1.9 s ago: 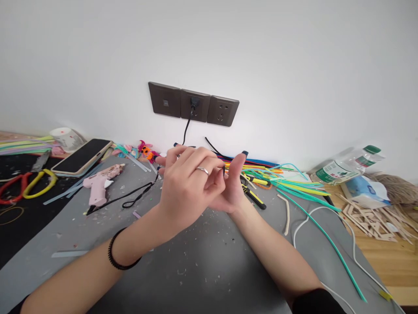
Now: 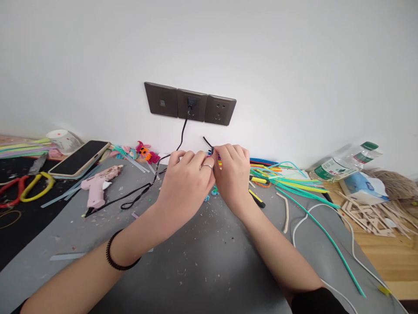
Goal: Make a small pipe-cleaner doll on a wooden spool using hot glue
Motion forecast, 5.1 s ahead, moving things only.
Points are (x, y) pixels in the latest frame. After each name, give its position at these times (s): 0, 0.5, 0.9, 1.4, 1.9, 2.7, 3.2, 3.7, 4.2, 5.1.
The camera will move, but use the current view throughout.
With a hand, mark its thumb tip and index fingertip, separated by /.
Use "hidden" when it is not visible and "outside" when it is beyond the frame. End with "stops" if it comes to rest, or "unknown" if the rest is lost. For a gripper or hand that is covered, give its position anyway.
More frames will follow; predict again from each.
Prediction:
left hand: (206, 166)/(211, 172) (207, 163)/(212, 170) (207, 166)/(212, 173) (199, 162)/(201, 172) (202, 156)/(210, 155) (214, 159)/(219, 167) (204, 147)/(211, 158) (214, 159)/(222, 167) (214, 167)/(219, 173) (213, 163)/(215, 166)
right hand: (216, 151)/(210, 157) (218, 149)/(213, 154) (217, 151)/(212, 158) (238, 129)/(213, 131) (245, 126)/(201, 132) (233, 134)/(169, 157) (231, 132)/(171, 153) (237, 131)/(182, 137) (222, 130)/(185, 131) (228, 131)/(184, 132)

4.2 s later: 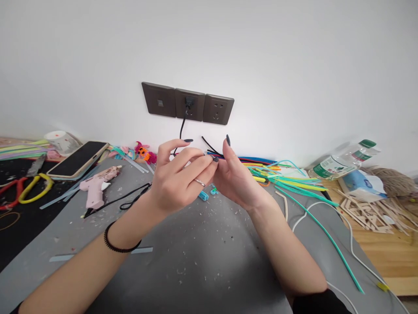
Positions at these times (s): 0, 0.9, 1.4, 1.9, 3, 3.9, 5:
left hand: (212, 167)/(217, 172) (212, 162)/(213, 165) (194, 149)/(209, 146) (220, 167)/(225, 167) (222, 170)/(225, 177) stops
right hand: (220, 130)/(183, 131) (225, 130)/(182, 132) (242, 128)/(176, 145) (265, 135)/(179, 182) (264, 149)/(208, 205) (263, 143)/(192, 200) (246, 137)/(170, 184)

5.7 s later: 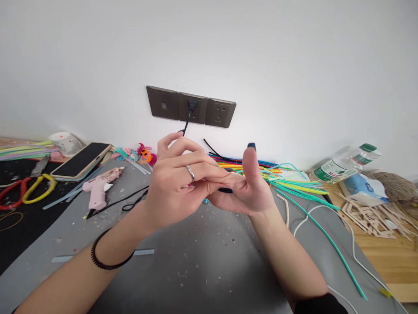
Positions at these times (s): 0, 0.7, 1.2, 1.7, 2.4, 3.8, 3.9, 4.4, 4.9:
pink hot glue gun: (99, 187) (99, 187) (99, 187) (99, 187) (99, 187) (99, 187) (99, 187) (95, 191) (87, 175)
left hand: (223, 171)/(231, 180) (209, 159)/(218, 128) (214, 189)/(242, 191) (216, 195)/(226, 186) (212, 183)/(229, 181) (184, 160)/(192, 159) (187, 165)/(192, 166) (114, 190)/(88, 198) (99, 182)/(96, 189)
right hand: (260, 143)/(177, 184) (299, 176)/(194, 128) (346, 255)/(218, 119) (271, 191)/(208, 125) (333, 236)/(208, 121) (234, 144)/(232, 141) (241, 144)/(243, 136) (233, 148)/(228, 134) (215, 158)/(209, 147)

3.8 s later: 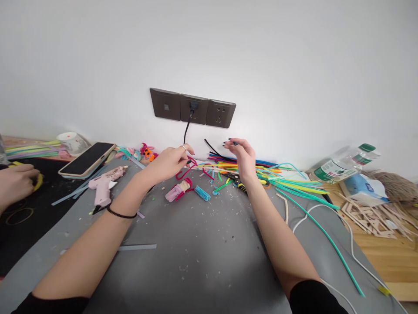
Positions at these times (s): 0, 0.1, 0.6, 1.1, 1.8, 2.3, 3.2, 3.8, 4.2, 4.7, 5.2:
pink hot glue gun: (104, 184) (104, 184) (103, 186) (97, 170) (143, 175) (174, 194) (150, 174) (35, 168) (65, 167) (121, 177) (117, 183)
curled light-blue pipe cleaner scrap: hidden hidden hidden hidden (138, 152) (181, 172) (196, 162) (202, 149) (208, 145) (165, 165) (124, 156)
left hand: (186, 159)/(193, 158) (189, 164)/(193, 164) (118, 187)/(94, 195) (105, 179)/(102, 186) (140, 192)/(152, 191) (167, 202)/(173, 203) (153, 186)/(152, 193) (44, 191)/(61, 182) (82, 172)/(81, 179) (116, 185)/(110, 185) (96, 193)/(100, 191)
right hand: (233, 143)/(232, 141) (240, 143)/(242, 135) (233, 148)/(227, 134) (215, 157)/(209, 146) (194, 167)/(187, 163) (193, 172)/(192, 170) (202, 166)/(204, 165) (212, 152)/(211, 150) (215, 151)/(214, 150) (169, 162)/(173, 161) (140, 153)/(134, 155)

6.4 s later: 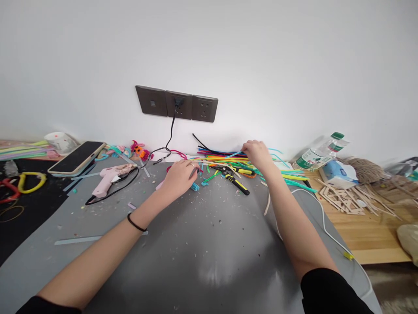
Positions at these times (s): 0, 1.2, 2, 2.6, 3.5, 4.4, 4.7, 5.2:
long light-blue pipe cleaner: (240, 153) (181, 170) (171, 157) (167, 163) (291, 126) (153, 168) (159, 171) (164, 170)
black and yellow snips: (232, 177) (232, 177) (232, 177) (232, 177) (232, 177) (228, 173) (233, 170) (283, 137)
left hand: (194, 171)/(199, 170) (168, 153)/(169, 160) (171, 158)/(170, 157) (174, 162)/(169, 168) (169, 158)/(169, 157) (155, 149)/(165, 161) (162, 152)/(165, 164) (166, 155)/(168, 161)
right hand: (246, 150)/(241, 153) (184, 174)/(180, 178) (187, 170)/(185, 176) (203, 166)/(200, 168) (313, 133)/(306, 131) (238, 183)/(236, 176) (239, 177)/(237, 175) (273, 148)/(271, 156)

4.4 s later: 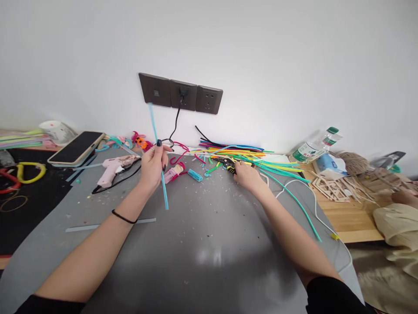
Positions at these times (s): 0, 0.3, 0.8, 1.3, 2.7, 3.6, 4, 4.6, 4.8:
long light-blue pipe cleaner: (160, 159) (165, 161) (169, 161) (173, 162) (153, 154) (146, 154) (171, 149) (169, 148) (168, 148)
black and yellow snips: (230, 165) (234, 162) (286, 129) (277, 132) (191, 170) (201, 163) (237, 152) (240, 159) (240, 159)
long beige pipe cleaner: hidden hidden (267, 133) (239, 238) (239, 238) (239, 238) (239, 238) (243, 244) (237, 218)
left hand: (162, 139)/(170, 152) (168, 142)/(170, 155) (172, 146)/(173, 152) (179, 148)/(180, 156) (173, 148)/(165, 150) (173, 147)/(167, 149) (185, 155)/(181, 155) (186, 155)/(182, 158) (187, 156)/(182, 161)
right hand: (239, 174)/(236, 167) (240, 168)/(238, 167) (275, 141)/(272, 148) (278, 142)/(277, 141) (187, 186)/(186, 173) (196, 174)/(199, 167) (241, 162)/(241, 148) (253, 237)/(244, 239) (251, 214)/(247, 224)

